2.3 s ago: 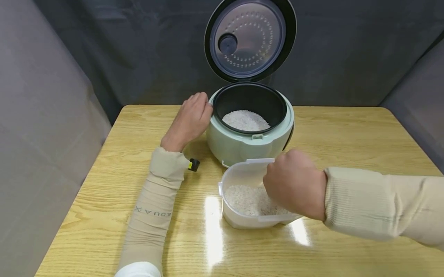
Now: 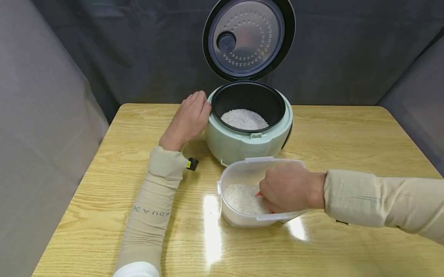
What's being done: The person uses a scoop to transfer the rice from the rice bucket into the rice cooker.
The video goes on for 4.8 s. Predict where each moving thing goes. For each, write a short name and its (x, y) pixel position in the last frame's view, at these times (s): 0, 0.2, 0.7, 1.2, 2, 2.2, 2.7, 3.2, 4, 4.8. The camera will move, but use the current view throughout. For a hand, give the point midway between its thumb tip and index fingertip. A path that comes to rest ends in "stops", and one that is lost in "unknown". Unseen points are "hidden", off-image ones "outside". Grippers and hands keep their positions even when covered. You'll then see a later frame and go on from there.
red plastic scoop: (264, 200) (263, 199) (260, 198) (257, 198) (253, 197) (252, 196) (247, 196) (244, 194) (247, 193) (253, 190)
right hand: (275, 195) (276, 195) (274, 196) (274, 197) (272, 197) (270, 197) (268, 194) (268, 192) (276, 189) (286, 187)

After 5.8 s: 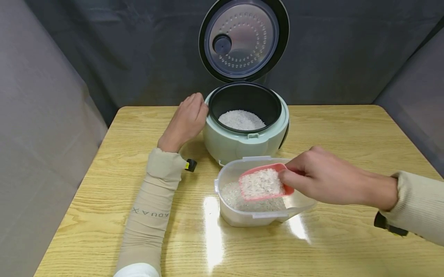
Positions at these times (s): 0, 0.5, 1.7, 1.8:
red plastic scoop: (264, 182) (272, 169) (271, 103) (272, 102)
right hand: (296, 181) (305, 171) (294, 110) (293, 108)

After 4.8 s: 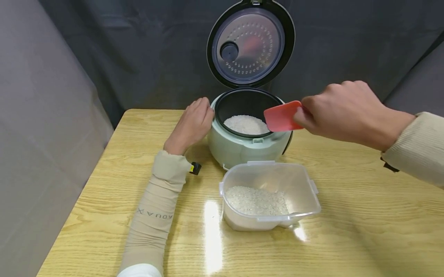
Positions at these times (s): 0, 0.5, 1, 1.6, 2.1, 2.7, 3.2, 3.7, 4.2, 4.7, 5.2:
red plastic scoop: (284, 116) (287, 133) (291, 156) (284, 189) (281, 189) (275, 192) (274, 197) (272, 199) (270, 201) (268, 203) (265, 203)
right hand: (320, 116) (328, 133) (332, 153) (318, 186) (311, 186) (299, 187) (293, 188) (284, 190) (281, 193) (280, 196) (275, 199)

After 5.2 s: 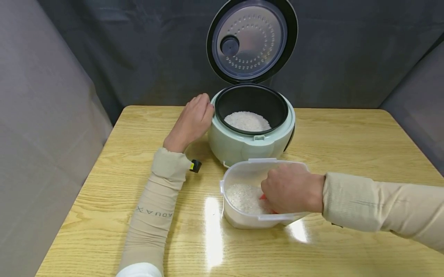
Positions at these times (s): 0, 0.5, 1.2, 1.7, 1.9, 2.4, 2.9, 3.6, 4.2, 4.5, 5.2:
red plastic scoop: (266, 201) (265, 202) (265, 202) (265, 201) (264, 201) (263, 200) (261, 200) (252, 199) (247, 196) (246, 194) (252, 190)
right hand: (276, 197) (276, 198) (280, 199) (280, 199) (278, 199) (279, 200) (276, 199) (268, 198) (264, 195) (265, 193) (281, 188)

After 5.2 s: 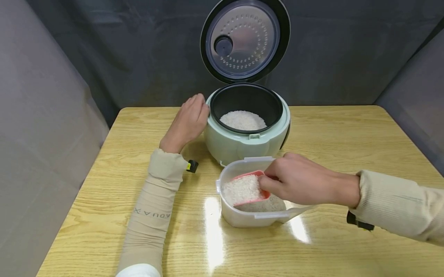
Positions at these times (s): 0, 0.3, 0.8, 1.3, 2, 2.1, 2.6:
red plastic scoop: (248, 189) (249, 188) (256, 181) (263, 166) (268, 114) (269, 111) (268, 103)
right hand: (277, 186) (276, 187) (282, 182) (296, 167) (290, 120) (290, 116) (287, 110)

